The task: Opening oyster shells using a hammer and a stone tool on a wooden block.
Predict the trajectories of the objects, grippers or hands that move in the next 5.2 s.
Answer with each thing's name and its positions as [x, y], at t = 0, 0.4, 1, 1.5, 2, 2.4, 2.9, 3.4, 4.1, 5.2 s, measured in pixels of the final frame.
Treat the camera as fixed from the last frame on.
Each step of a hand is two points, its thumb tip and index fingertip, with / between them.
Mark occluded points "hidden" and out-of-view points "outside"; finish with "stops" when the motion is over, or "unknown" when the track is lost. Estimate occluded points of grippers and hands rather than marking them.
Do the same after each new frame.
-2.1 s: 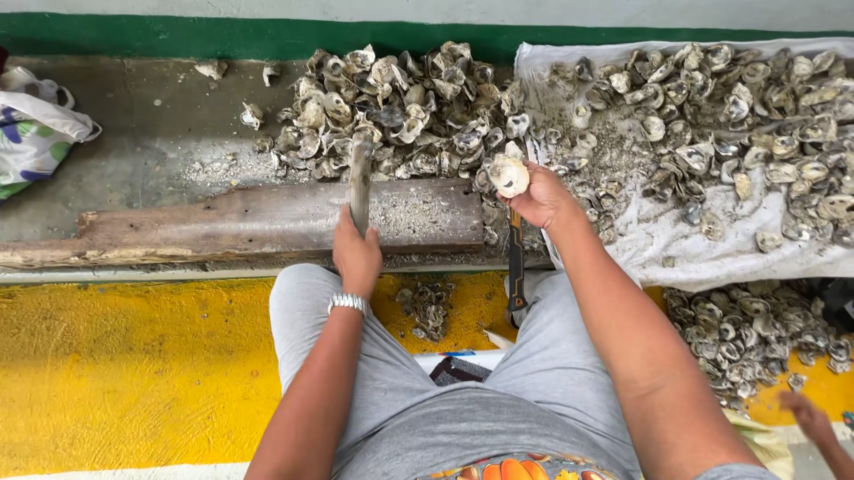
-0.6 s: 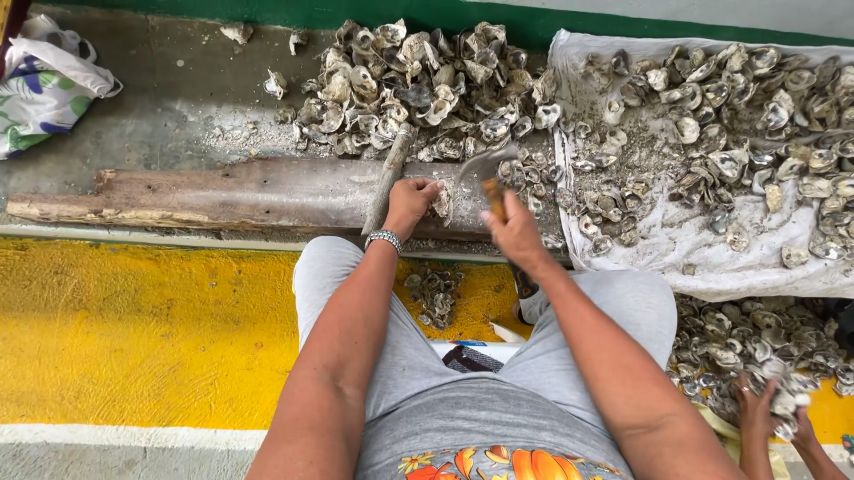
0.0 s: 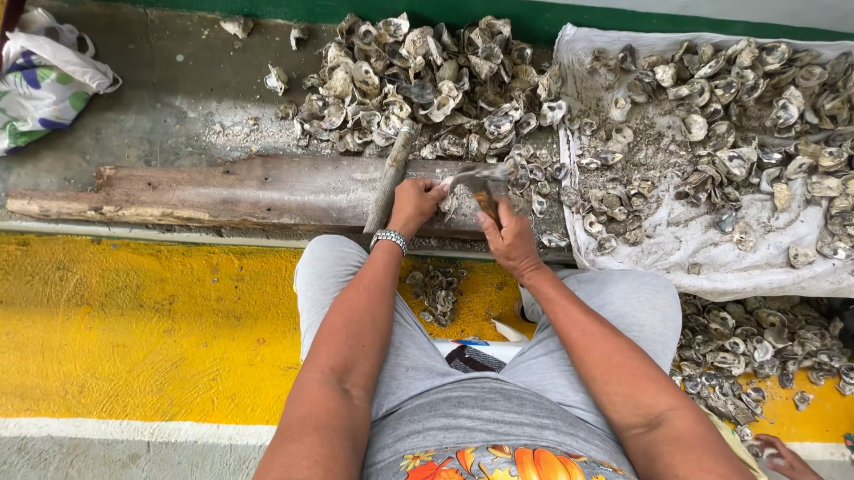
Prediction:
claw hammer with orange and black handle: [492, 213] [491, 210] [500, 198] [557, 203] [549, 201] stops
gray cylindrical stick tool: [391, 179] [391, 179] [391, 179] [389, 167] [392, 170] [391, 168] [390, 162] [389, 159] [392, 158] [390, 180]
round white oyster shell: [451, 201] [454, 197] [448, 183] [448, 197] [448, 197] [480, 191] [762, 299] hidden hidden hidden
left hand: [446, 189]/[444, 191] [445, 186]/[442, 190] [449, 187]/[449, 193] [397, 186]/[386, 156] [396, 201]/[371, 176] [395, 207]/[372, 177] [395, 203]/[375, 179] [392, 200]/[372, 174] [396, 200]/[373, 176] [480, 206]/[484, 202]
right hand: [480, 213]/[487, 214] [480, 207]/[484, 202] [491, 199]/[494, 199] [548, 196]/[554, 183] [505, 183]/[518, 171] [487, 185]/[485, 174] [773, 311]/[786, 312] [605, 165]/[597, 165] [505, 109]/[516, 92] [507, 186]/[495, 169]

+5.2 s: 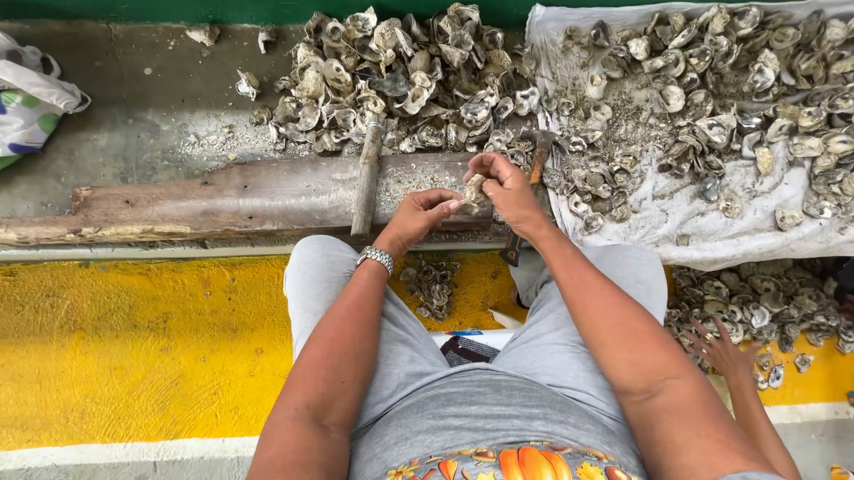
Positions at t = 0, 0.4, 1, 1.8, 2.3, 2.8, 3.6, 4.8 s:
claw hammer with orange and black handle: [531, 191] [531, 191] [538, 170] [477, 215] [479, 212] [475, 229] [470, 222] [468, 219]
rough gray-beige oyster shell: [474, 191] [448, 195] [440, 187] [438, 192] [440, 191] [438, 193] [432, 197] [431, 195]
left hand: [457, 206]/[462, 201] [435, 194]/[439, 195] [427, 198]/[425, 198] [425, 198]/[421, 189] [420, 197]/[421, 191] [417, 198]/[418, 191] [412, 199]/[418, 195] [408, 198]/[418, 181]
right hand: [483, 183]/[469, 167] [491, 180]/[483, 162] [527, 149]/[523, 154] [464, 207]/[463, 202] [463, 202]/[468, 198] [457, 206]/[465, 214] [455, 217]/[468, 213] [453, 216]/[464, 218]

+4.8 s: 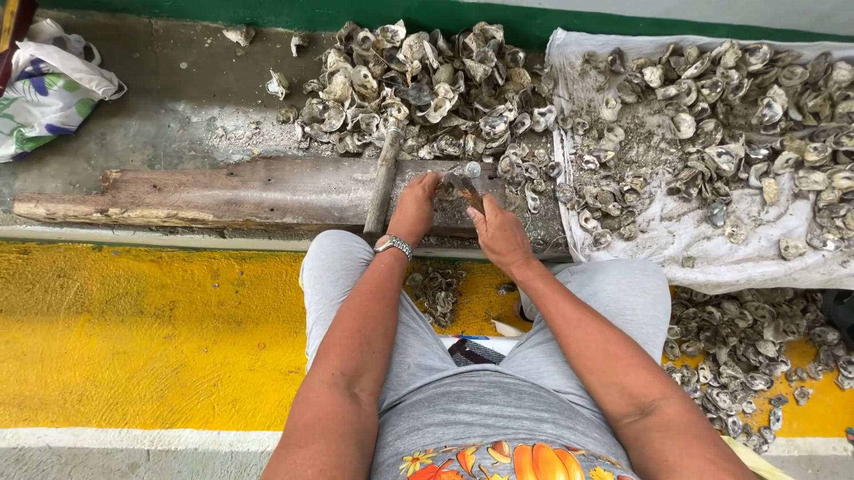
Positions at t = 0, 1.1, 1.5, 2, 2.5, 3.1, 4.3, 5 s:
claw hammer with orange and black handle: [483, 213] [497, 197] [480, 206] [496, 203] [484, 223] [504, 228] [498, 212] [505, 251]
left hand: [426, 190]/[437, 174] [425, 186]/[418, 177] [429, 184]/[418, 190] [429, 192]/[422, 191] [430, 195]/[422, 194] [432, 209]/[443, 189] [437, 199]/[432, 176] [416, 204]/[426, 186]
right hand: [469, 209]/[479, 212] [486, 194]/[490, 198] [467, 199]/[470, 184] [484, 203]/[497, 186] [480, 225]/[483, 194] [493, 208]/[487, 198] [485, 187]/[486, 200] [484, 236]/[481, 239]

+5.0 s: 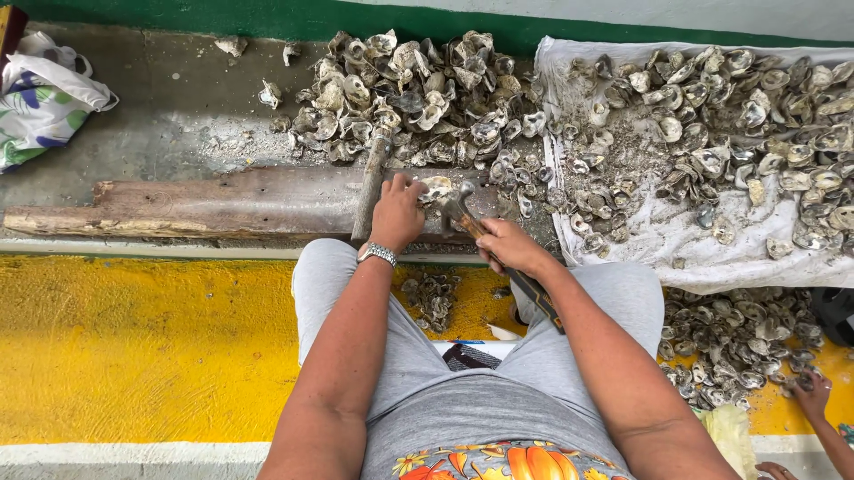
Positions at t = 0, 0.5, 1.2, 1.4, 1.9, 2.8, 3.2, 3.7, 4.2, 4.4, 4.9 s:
claw hammer with orange and black handle: [502, 256] [508, 210] [480, 223] [484, 215] [480, 224] [509, 214] [533, 219] [517, 232] [510, 246] [491, 258] [499, 255]
gray cylindrical stick tool: [370, 187] [370, 187] [370, 187] [370, 187] [370, 187] [370, 187] [370, 187] [370, 187] [366, 185] [383, 212] [399, 227]
rough gray-beige oyster shell: [435, 188] [442, 194] [438, 195] [439, 193] [434, 200] [427, 182] [463, 193] [448, 225] stops
left hand: [412, 210]/[422, 193] [428, 194]/[421, 187] [432, 193]/[427, 190] [432, 194]/[426, 202] [428, 193]/[425, 197] [428, 205]/[428, 197] [442, 209]/[449, 198] [408, 205]/[419, 190] [366, 209]/[346, 200] [379, 236]/[358, 216] [392, 241]/[386, 231]
right hand: [481, 241]/[478, 245] [499, 199]/[500, 176] [469, 217]/[473, 220] [474, 211]/[473, 209] [469, 218]/[477, 223] [498, 195]/[499, 208] [520, 200]/[516, 200] [501, 226]/[520, 196] [494, 237]/[505, 215] [474, 254]/[481, 243] [483, 244]/[493, 222]

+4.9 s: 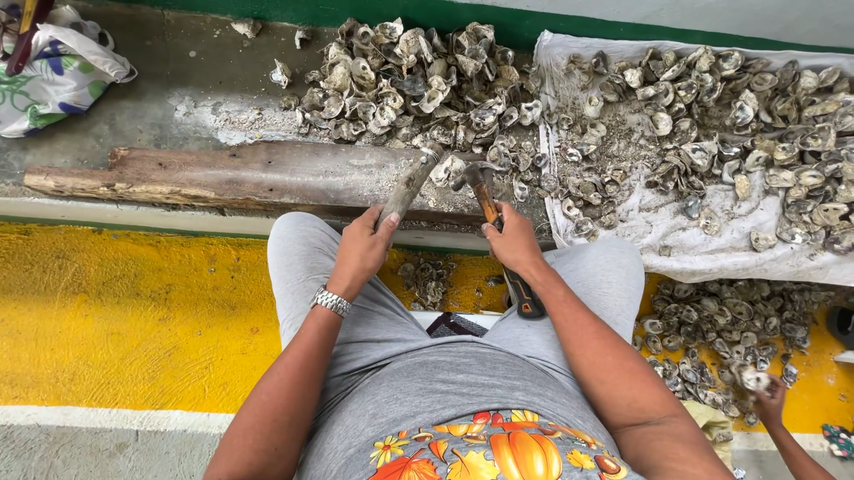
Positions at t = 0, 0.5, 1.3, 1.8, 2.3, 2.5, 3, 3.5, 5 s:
claw hammer with orange and black handle: [500, 237] [507, 231] [507, 190] [489, 218] [521, 197] [524, 200] stops
gray cylindrical stick tool: [406, 192] [419, 203] [430, 208] [434, 218] [435, 199] [435, 200] [432, 196] [404, 187] [397, 192]
rough gray-beige oyster shell: [450, 172] [450, 172] [450, 172] [450, 172] [450, 172] [450, 172] [471, 169] [492, 165] hidden
left hand: [397, 216]/[391, 207] [407, 227]/[405, 219] [416, 233]/[407, 225] [422, 241]/[412, 226] [421, 234]/[418, 228] [423, 233]/[423, 227] [423, 232]/[421, 220] [406, 217]/[404, 206] [395, 209]/[403, 213]
right hand: [485, 227]/[496, 206] [497, 217]/[508, 199] [500, 197]/[515, 170] [484, 224]/[487, 198] [515, 182]/[515, 181] [520, 187]/[523, 190] [499, 182]/[506, 175] [498, 186]/[500, 185] [635, 238]/[638, 234]

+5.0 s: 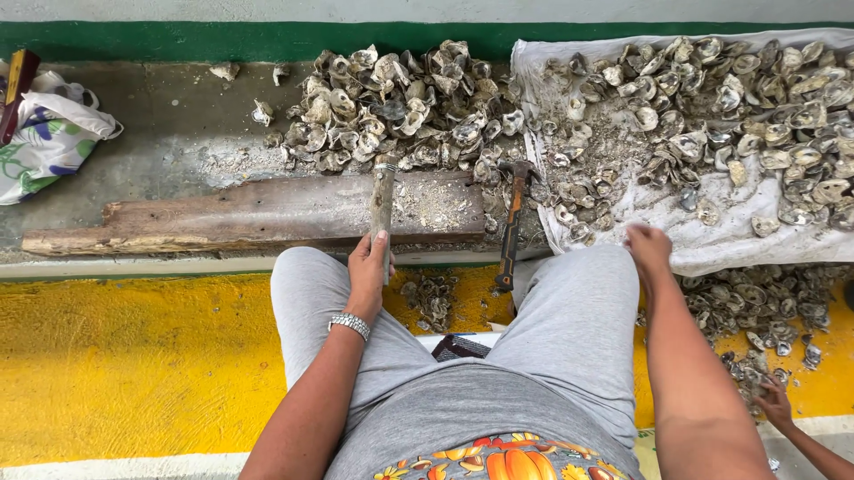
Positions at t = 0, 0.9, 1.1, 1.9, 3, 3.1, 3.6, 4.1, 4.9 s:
claw hammer with orange and black handle: [512, 224] [512, 224] [512, 224] [512, 224] [512, 224] [512, 224] [506, 216] [523, 199] [503, 222]
gray cylindrical stick tool: [382, 216] [389, 206] [388, 204] [389, 200] [391, 199] [390, 197] [410, 210] [412, 213] [407, 202]
small white oyster shell: hidden [500, 154] [517, 130] [486, 165] [438, 196] stops
left hand: [382, 233]/[391, 235] [397, 230]/[396, 228] [396, 230]/[396, 231] [396, 227]/[396, 227] [396, 228]/[388, 220] [394, 227]/[389, 220] [402, 238]/[400, 235] [405, 238]/[396, 234] [400, 223]/[393, 232]
right hand: [627, 233]/[630, 228] [514, 160]/[511, 157] [531, 143]/[532, 135] [502, 162]/[499, 166] [454, 200]/[452, 197] [456, 199]/[448, 199] [501, 215]/[525, 206] [514, 196]/[519, 187] [495, 214]/[502, 199]

